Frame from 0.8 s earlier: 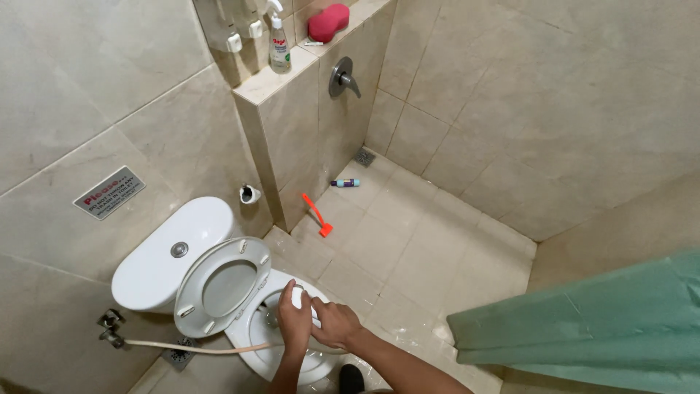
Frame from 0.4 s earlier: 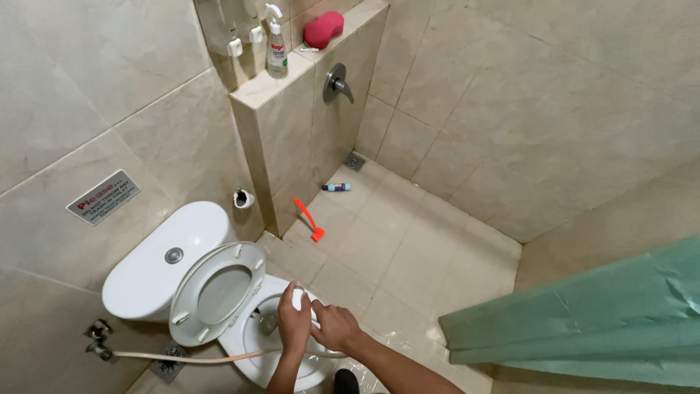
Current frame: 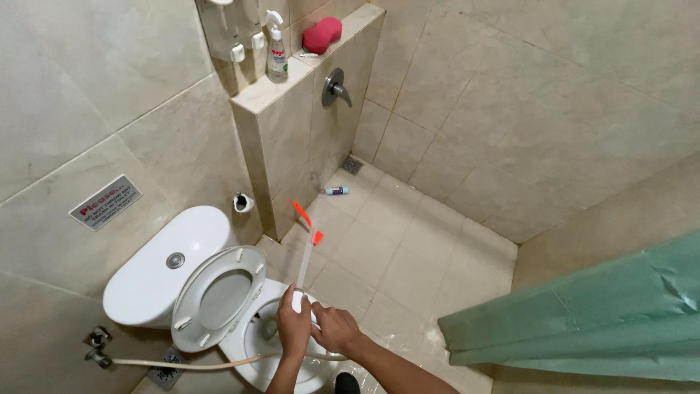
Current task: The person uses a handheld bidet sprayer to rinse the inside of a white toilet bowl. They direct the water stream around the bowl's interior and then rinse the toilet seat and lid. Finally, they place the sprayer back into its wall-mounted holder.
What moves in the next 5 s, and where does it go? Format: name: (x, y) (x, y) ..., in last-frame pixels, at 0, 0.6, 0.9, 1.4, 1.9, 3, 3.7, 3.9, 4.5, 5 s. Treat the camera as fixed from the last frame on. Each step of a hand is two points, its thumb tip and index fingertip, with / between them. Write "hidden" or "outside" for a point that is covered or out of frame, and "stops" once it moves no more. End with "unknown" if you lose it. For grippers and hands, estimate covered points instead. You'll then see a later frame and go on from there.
white handheld bidet sprayer with hose: (300, 303) (290, 301) (289, 293) (293, 299) (289, 291) (262, 326) (189, 337) (161, 343) (138, 337) (131, 332)
left hand: (304, 297)/(293, 284) (293, 293)/(282, 281) (294, 287)/(283, 274) (298, 294)/(287, 281) (293, 283)/(282, 269) (280, 349)/(266, 337) (182, 378)/(173, 364) (146, 377)/(134, 367) (117, 360)/(108, 354) (125, 343)/(119, 339)
right hand: (309, 325)/(317, 312) (301, 320)/(307, 309) (300, 313)/(308, 303) (303, 319)/(312, 311) (295, 313)/(305, 299) (252, 336)/(255, 326) (180, 359)/(172, 334) (152, 362)/(140, 339) (118, 349)/(121, 327) (102, 339)/(104, 319)

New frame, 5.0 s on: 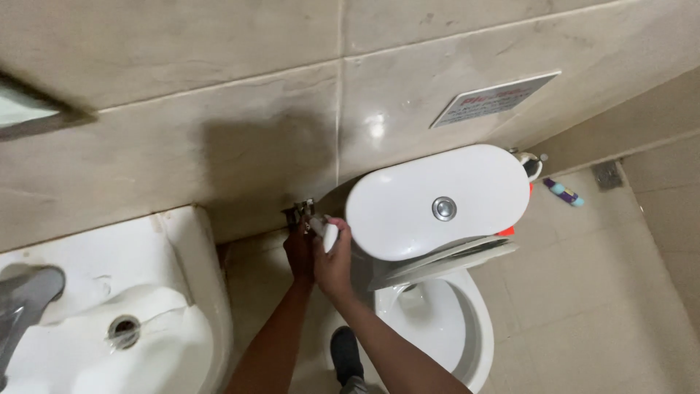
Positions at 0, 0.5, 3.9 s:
white handheld bidet sprayer with hose: (328, 235) (307, 234) hidden
left hand: (310, 230)/(306, 220) (303, 231)/(305, 227) outside/(528, 380)
right hand: (316, 238)/(328, 220) (299, 240)/(306, 219) outside

